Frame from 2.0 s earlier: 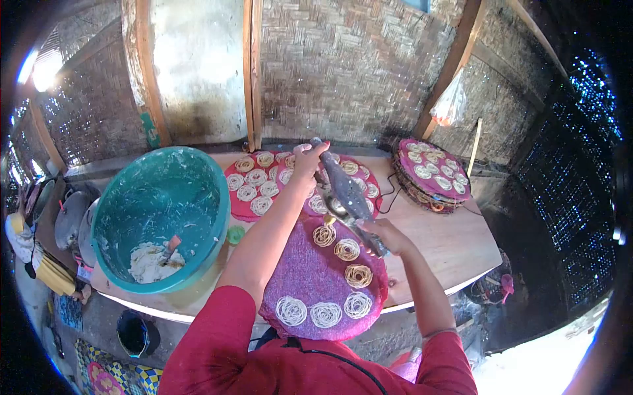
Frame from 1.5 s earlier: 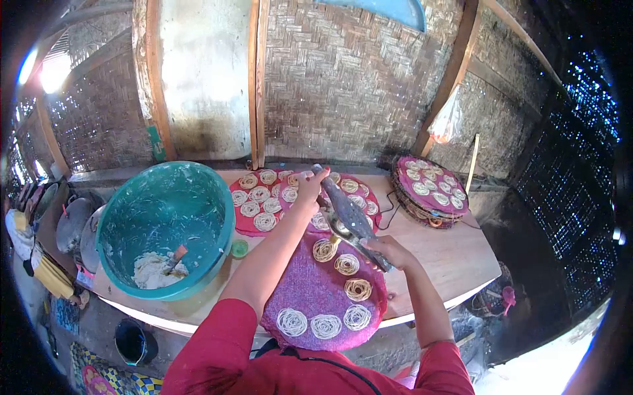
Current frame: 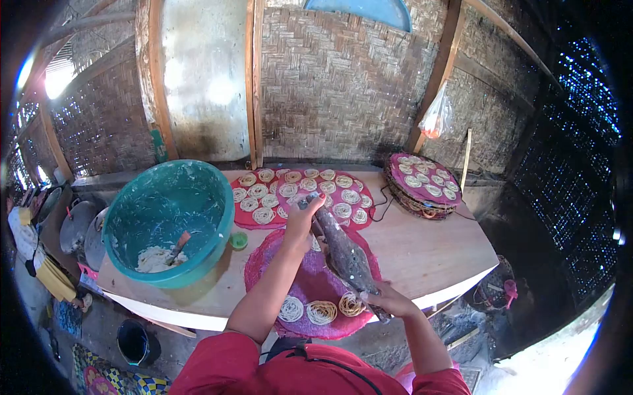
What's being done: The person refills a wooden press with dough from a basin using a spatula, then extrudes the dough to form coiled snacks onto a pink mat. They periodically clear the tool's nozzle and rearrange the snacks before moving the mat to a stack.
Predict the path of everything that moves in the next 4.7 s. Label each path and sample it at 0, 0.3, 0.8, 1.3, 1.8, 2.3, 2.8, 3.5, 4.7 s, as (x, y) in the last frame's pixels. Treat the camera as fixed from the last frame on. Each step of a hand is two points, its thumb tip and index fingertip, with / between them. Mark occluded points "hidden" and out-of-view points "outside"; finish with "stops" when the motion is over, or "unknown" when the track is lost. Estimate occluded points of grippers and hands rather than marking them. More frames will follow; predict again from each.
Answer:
wooden dough press with brass nozzle: (344, 257) (344, 258) (340, 254) (347, 254) (346, 264) (335, 248) (422, 256) (427, 258) (421, 258)
left hand: (322, 195)/(314, 193) (320, 195)/(314, 203) (311, 196)/(309, 207) (313, 196)/(311, 204) (312, 209)/(309, 217) (308, 192)/(308, 196) (319, 266)/(322, 263) (329, 269)/(328, 265) (324, 268)/(330, 271)
right hand: (361, 293)/(357, 281) (368, 275)/(358, 292) (360, 261)/(355, 281) (369, 263)/(370, 283) (366, 275)/(367, 294) (356, 284)/(349, 278) (430, 289)/(399, 276) (432, 289)/(405, 274) (430, 288)/(398, 277)

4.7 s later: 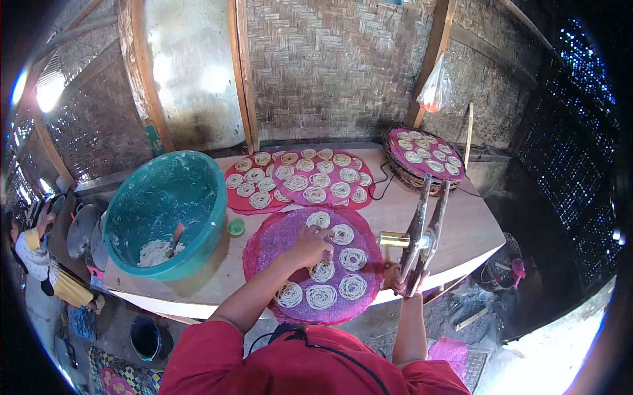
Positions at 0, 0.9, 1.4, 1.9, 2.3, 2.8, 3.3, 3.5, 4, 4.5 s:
wooden dough press with brass nozzle: (422, 238) (413, 233) (346, 198) (326, 216) (317, 200) (314, 200) (318, 215) (310, 206) (299, 234) (301, 228)
left hand: (321, 251)/(328, 254) (321, 241)/(329, 227) (261, 100)/(321, 102) (274, 173)/(291, 177) (259, 156)/(275, 161) (260, 152)/(272, 159) (266, 168)/(276, 177) (257, 152)/(268, 163) (247, 189)/(256, 197) (235, 179)/(247, 187)
right hand: (432, 270)/(399, 259) (426, 266)/(390, 258) (404, 217)/(359, 240) (347, 210)/(346, 241) (343, 199)/(345, 231) (341, 199)/(347, 231) (337, 218)/(343, 240) (335, 211)/(335, 234) (323, 230)/(325, 257) (328, 229)/(339, 258)

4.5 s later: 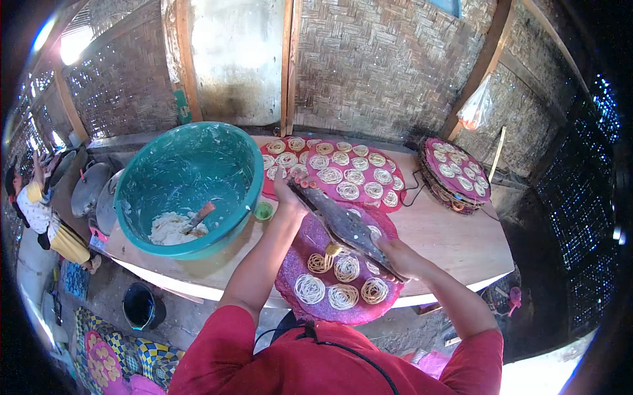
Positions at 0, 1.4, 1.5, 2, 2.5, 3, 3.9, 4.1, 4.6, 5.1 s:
wooden dough press with brass nozzle: (344, 227) (303, 216) (288, 225) (255, 255) (278, 251) (353, 238) (424, 229) (426, 222) (434, 218) (432, 211)
round pink-purple mesh mat with dough coils: (338, 262) (338, 262) (338, 262) (345, 261) (420, 252) (428, 247) stops
left hand: (277, 163)/(291, 174) (205, 125)/(231, 163) (166, 143)/(205, 194) (134, 204)/(173, 231) (164, 177)/(201, 221) (287, 131)/(304, 175) (385, 171)/(398, 182) (378, 171)/(394, 181) (380, 167)/(395, 177) (402, 175)/(410, 187)
right hand: (375, 233)/(377, 263) (410, 243)/(411, 246) (411, 257)/(411, 261) (404, 270)/(406, 269) (454, 214)/(452, 210) (386, 282)/(372, 265) (448, 232)/(439, 257) (451, 222)/(445, 248) (458, 221)/(459, 249) (460, 220)/(455, 244)

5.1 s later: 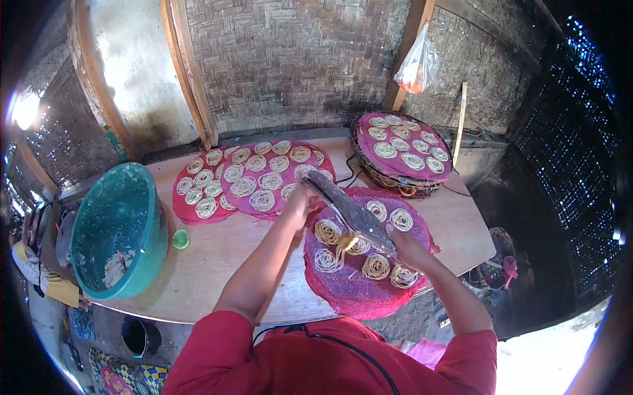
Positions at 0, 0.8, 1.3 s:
left hand: (307, 176)/(325, 186) (328, 226)/(332, 234) (314, 262)/(309, 229)

